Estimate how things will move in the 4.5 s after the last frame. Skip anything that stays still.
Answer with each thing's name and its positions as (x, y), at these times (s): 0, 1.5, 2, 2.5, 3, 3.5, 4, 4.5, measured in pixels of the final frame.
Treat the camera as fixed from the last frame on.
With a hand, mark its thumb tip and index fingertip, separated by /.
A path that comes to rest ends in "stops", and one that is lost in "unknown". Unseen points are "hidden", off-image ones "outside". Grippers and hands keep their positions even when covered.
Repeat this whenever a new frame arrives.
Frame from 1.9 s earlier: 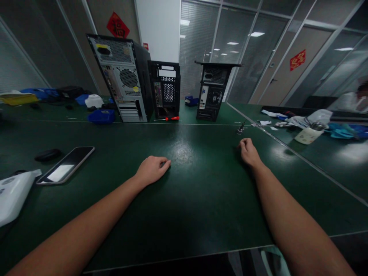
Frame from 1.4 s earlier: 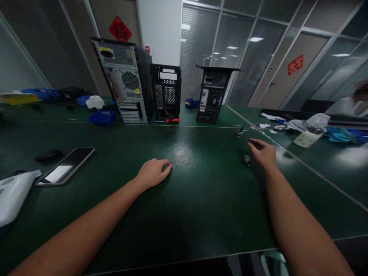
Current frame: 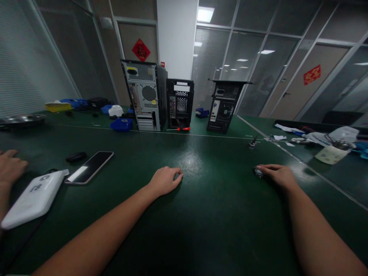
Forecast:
small shiny metal part: (259, 172) (249, 161) (257, 165) (265, 167) (261, 166) (258, 166) (255, 164) (255, 164)
right hand: (259, 167)/(261, 168) (250, 163)/(252, 164) (259, 167)/(265, 169) (266, 169)/(274, 171) (263, 169)/(270, 171) (256, 163)/(260, 164) (259, 158)/(260, 160) (258, 159)/(255, 156)

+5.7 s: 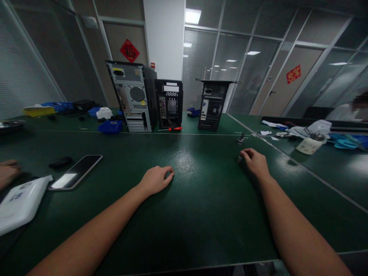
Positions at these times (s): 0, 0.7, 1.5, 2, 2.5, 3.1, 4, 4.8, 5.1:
small shiny metal part: (240, 159) (238, 158) (238, 158) (240, 157) (241, 157) (236, 152) hidden (189, 161) (182, 168)
left hand: (174, 174)/(173, 174) (174, 174)/(173, 174) (174, 174)/(173, 175) (174, 174)/(174, 174) (174, 175)/(174, 174) (175, 175)/(174, 175) (180, 169)/(181, 169) (171, 169)/(174, 167) (176, 174)/(174, 173)
right hand: (243, 153)/(242, 153) (240, 153)/(239, 153) (239, 155)/(238, 155) (240, 155)/(240, 156) (236, 160)/(241, 149) (230, 153)/(236, 144) (184, 173)/(174, 160) (188, 164)/(184, 155) (181, 174)/(179, 164)

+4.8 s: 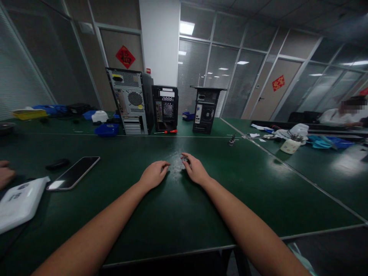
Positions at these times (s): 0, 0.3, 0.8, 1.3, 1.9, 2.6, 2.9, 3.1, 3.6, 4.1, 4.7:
small shiny metal part: (185, 159) (178, 166) hidden hidden (242, 157) (240, 157) (240, 157) (240, 157) (240, 159) (240, 155) (179, 171)
left hand: (168, 167)/(171, 166) (173, 172)/(172, 171) (177, 175)/(173, 179) (173, 168)/(170, 176) (165, 165)/(163, 163) (159, 166)/(153, 159) stops
right hand: (184, 162)/(181, 154) (178, 171)/(176, 162) (175, 180)/(173, 175) (216, 148)/(215, 149) (244, 150)/(241, 149) (243, 154)/(243, 154) (243, 154)/(243, 154) (242, 154)/(242, 154) (242, 155)/(243, 155) (237, 157)/(239, 153) (183, 177)/(174, 165)

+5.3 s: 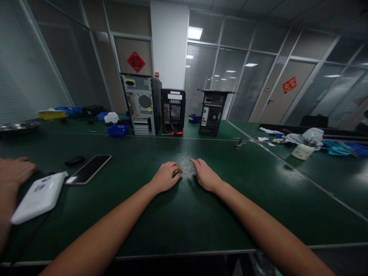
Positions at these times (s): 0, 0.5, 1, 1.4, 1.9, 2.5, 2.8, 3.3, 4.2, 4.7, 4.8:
left hand: (181, 174)/(183, 174) (187, 175)/(191, 176) (176, 170)/(177, 169) stops
right hand: (198, 173)/(189, 161) (188, 174)/(188, 172) (240, 155)/(241, 156) (243, 154)/(244, 155) (249, 155)/(248, 154) (246, 158)/(245, 157) (247, 156)/(247, 156) (247, 157)/(246, 156) (245, 158)/(247, 160) (240, 159)/(241, 156) (239, 162)/(240, 156)

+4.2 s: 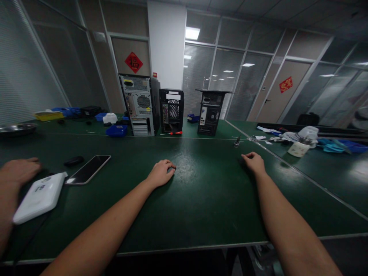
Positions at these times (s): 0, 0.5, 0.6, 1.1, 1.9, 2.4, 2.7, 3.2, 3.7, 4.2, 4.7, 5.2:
left hand: (175, 170)/(176, 168) (175, 169)/(177, 168) (175, 169)/(177, 169) (181, 170)/(181, 172) (183, 174)/(184, 175) (181, 172)/(181, 173) stops
right hand: (243, 156)/(245, 158) (238, 157)/(238, 154) (237, 159)/(237, 154) (188, 174)/(181, 165) (184, 178)/(183, 171) (207, 156)/(207, 156) (237, 152)/(236, 152) (243, 150)/(243, 149) (243, 153)/(243, 152) (241, 154)/(240, 154) stops

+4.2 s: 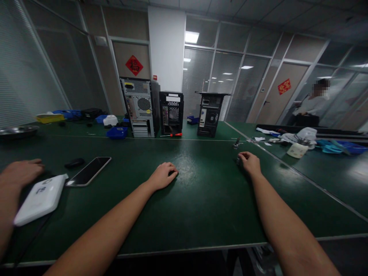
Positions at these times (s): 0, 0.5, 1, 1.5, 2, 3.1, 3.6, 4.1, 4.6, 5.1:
small shiny metal part: (239, 160) (239, 159) (238, 159) (238, 159) (240, 157) (183, 173) (188, 176) (216, 164) (236, 156) (238, 161)
right hand: (240, 155)/(239, 155) (240, 155)/(240, 156) (239, 155)/(240, 156) (238, 156)/(239, 157) (235, 158)/(237, 157) (186, 180)/(179, 169) (187, 178)/(182, 172) (196, 165)/(194, 164) (237, 153)/(235, 154) (240, 154)/(240, 153)

